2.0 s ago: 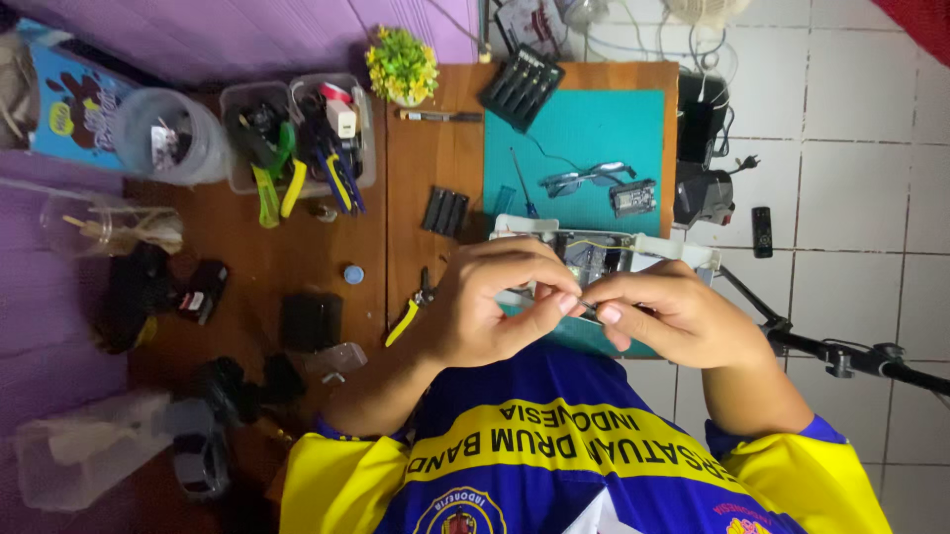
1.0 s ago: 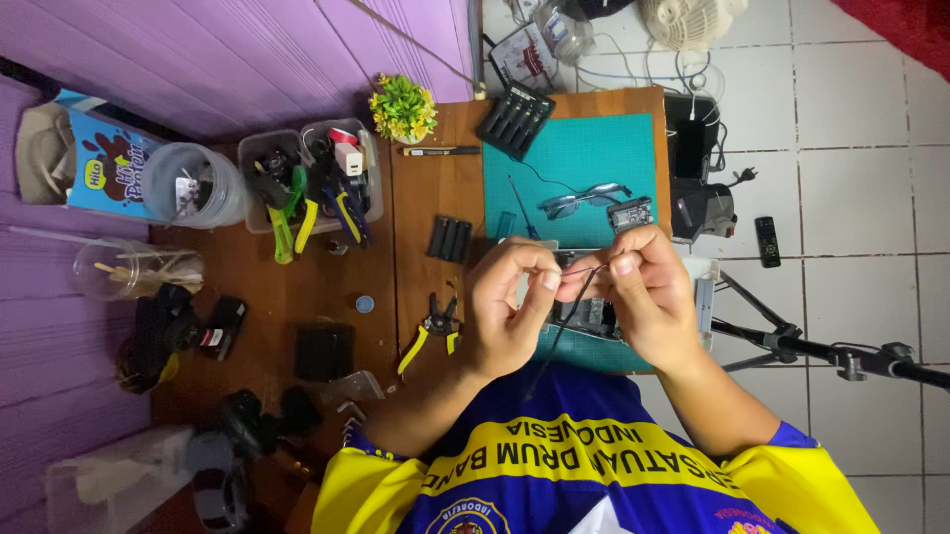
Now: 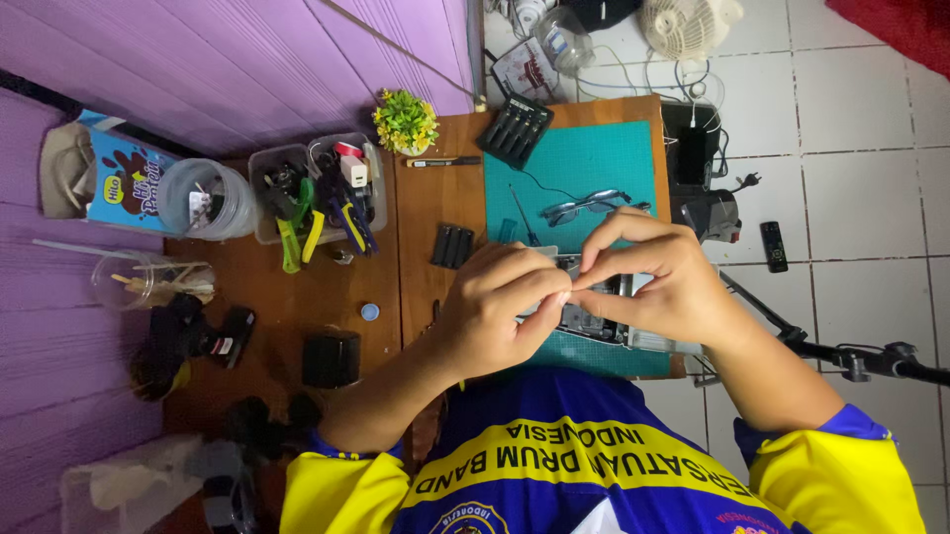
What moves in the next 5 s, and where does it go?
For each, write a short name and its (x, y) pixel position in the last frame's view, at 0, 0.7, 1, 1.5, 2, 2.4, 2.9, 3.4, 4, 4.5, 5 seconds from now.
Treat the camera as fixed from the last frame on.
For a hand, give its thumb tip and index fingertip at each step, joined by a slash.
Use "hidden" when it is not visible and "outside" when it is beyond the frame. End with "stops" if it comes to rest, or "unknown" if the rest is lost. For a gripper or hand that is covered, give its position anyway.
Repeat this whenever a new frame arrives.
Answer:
thin black wire: (572, 291) (553, 314) (546, 323) (534, 337) (555, 312) (573, 290) (571, 257) (562, 269) (558, 302) hidden hidden
left hand: (559, 293)/(563, 291) (569, 289)/(564, 291) (566, 276)/(562, 275) (577, 292)/(574, 290) (568, 291)/(563, 287) (543, 264)/(540, 249) (577, 269)/(569, 271) (553, 248)/(558, 234) (557, 295)/(558, 287) (565, 286)/(561, 282) (576, 265)/(577, 257)
right hand: (576, 302)/(576, 281) (581, 299)/(574, 283) (573, 282)/(579, 272) (578, 301)/(574, 296) (573, 291)/(582, 281) (596, 272)/(592, 266) (586, 261)/(580, 246) (578, 274)/(574, 269) (571, 300)/(565, 303) (576, 295)/(579, 280) (581, 265)/(592, 256)

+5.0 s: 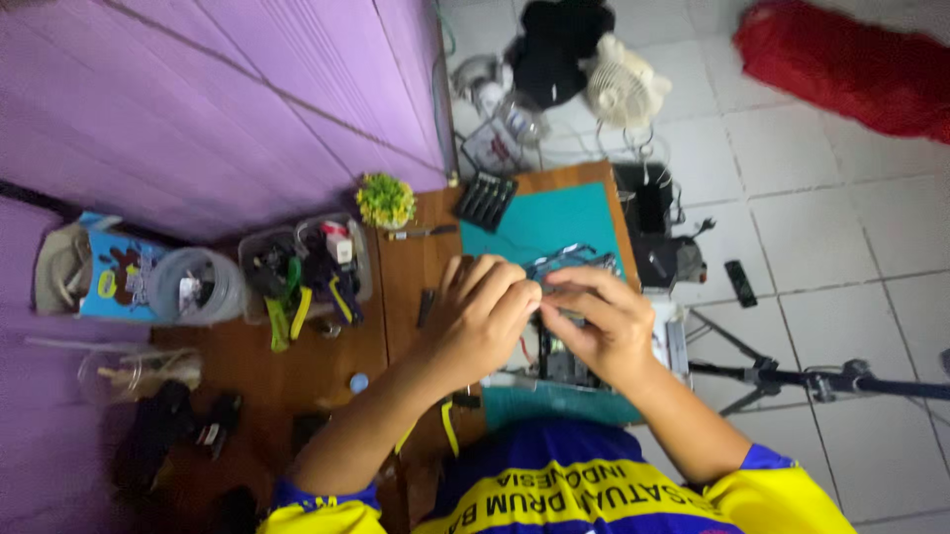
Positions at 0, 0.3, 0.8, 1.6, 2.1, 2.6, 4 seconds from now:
thin black wire: hidden hidden hidden (568, 340) (568, 321) (565, 348) (594, 347)
left hand: (535, 303)/(533, 295) (538, 304)/(533, 295) (538, 304)/(534, 297) (557, 332)/(564, 320) (558, 331)/(566, 342) (544, 315)/(542, 309) (544, 312)/(545, 307)
right hand: (543, 305)/(550, 295) (546, 309)/(559, 271) (555, 311)/(580, 277) (592, 312)/(629, 278) (583, 319)/(576, 296) (560, 327)/(563, 320) (581, 317)/(581, 317)

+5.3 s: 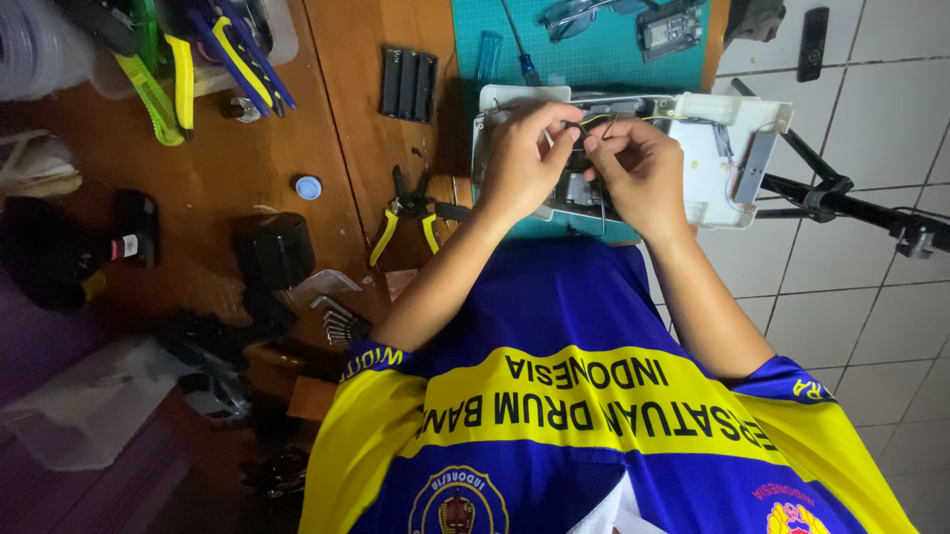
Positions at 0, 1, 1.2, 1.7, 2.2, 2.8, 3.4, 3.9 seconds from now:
left hand: (575, 131)/(578, 116) (575, 135)/(573, 126) (573, 136)/(573, 127) (578, 128)/(576, 123) (568, 116)/(555, 137) (568, 135)/(579, 128) (565, 126)/(557, 128) (570, 129)/(569, 132)

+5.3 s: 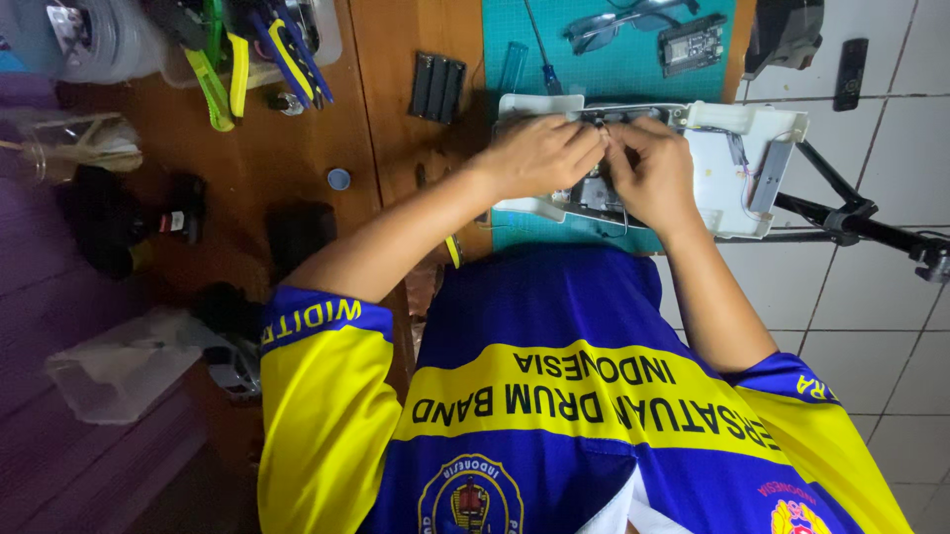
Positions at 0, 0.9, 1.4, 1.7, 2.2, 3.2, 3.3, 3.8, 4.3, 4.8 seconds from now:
left hand: (580, 157)/(594, 138) (588, 134)/(579, 154) (594, 130)/(589, 135) (582, 157)/(594, 138) (590, 133)/(588, 151) (587, 130)/(582, 149) (591, 133)/(588, 151) (591, 143)/(589, 138) (578, 129)/(573, 136) (591, 136)/(591, 149)

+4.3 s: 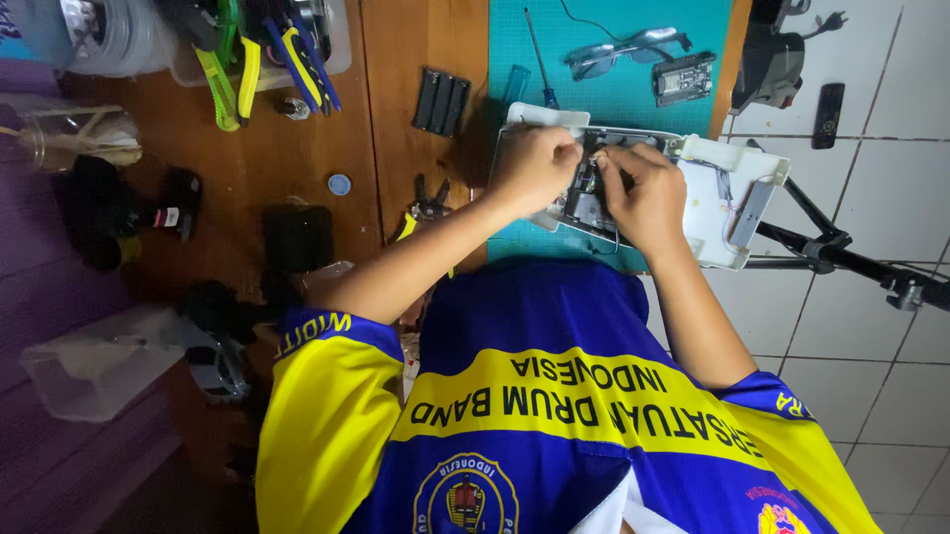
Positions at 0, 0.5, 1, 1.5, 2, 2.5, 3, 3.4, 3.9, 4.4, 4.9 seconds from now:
left hand: (578, 145)/(571, 152) (589, 153)/(588, 165) (592, 152)/(586, 153) (585, 149)/(588, 140) (591, 158)/(587, 155) (584, 149)/(581, 145) (594, 148)/(594, 145) (598, 145)/(595, 144) (588, 173)/(585, 140) (585, 153)/(578, 150) (571, 177)/(565, 161)

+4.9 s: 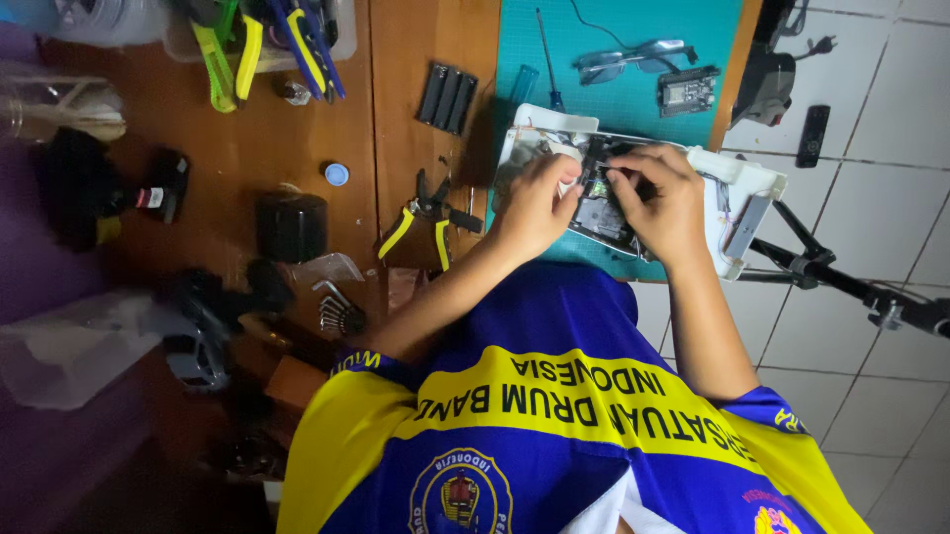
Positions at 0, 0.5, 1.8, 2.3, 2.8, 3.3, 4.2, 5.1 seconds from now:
thin black wire: (625, 245) (615, 254) (620, 260) hidden hidden hidden (629, 264) (629, 264)
left hand: (578, 188)/(574, 172) (538, 223)/(530, 212) (530, 239)/(524, 232) (473, 245)/(465, 241) (476, 244)/(469, 238) (433, 269)/(419, 271) outside outside
right hand: (613, 176)/(615, 161) (606, 174)/(614, 166) (623, 178)/(632, 170) (644, 172)/(654, 169) (647, 158)/(655, 155) (591, 286)/(597, 277) (576, 316)/(582, 301) (574, 321)/(578, 310)

